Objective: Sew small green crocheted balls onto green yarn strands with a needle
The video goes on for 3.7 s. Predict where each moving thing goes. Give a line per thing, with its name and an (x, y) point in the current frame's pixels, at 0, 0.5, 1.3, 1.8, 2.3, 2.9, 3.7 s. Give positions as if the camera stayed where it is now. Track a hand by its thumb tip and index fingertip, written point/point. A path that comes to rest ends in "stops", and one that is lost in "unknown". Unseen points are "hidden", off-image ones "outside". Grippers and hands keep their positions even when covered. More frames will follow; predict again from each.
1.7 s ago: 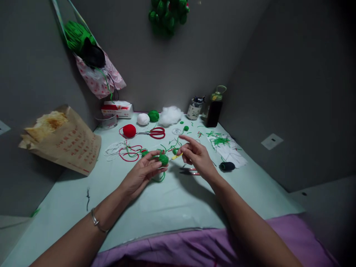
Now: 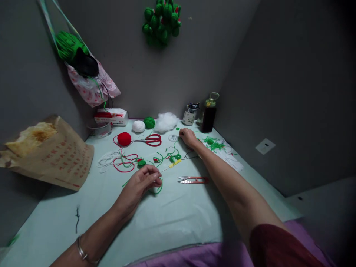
cluster of green crocheted balls on yarn strands: (154, 180) (155, 181) (152, 175) (151, 176) (150, 175) stops
left hand: (160, 172)/(160, 173) (162, 174)/(158, 170) (149, 166)/(154, 161) (152, 166)/(155, 162) (148, 162)/(148, 164) (135, 155)/(138, 159) (146, 161)/(139, 163)
right hand: (177, 130)/(177, 129) (157, 169)/(159, 170) (169, 171)/(167, 174) (164, 178)/(164, 183) (162, 177)/(163, 180) stops

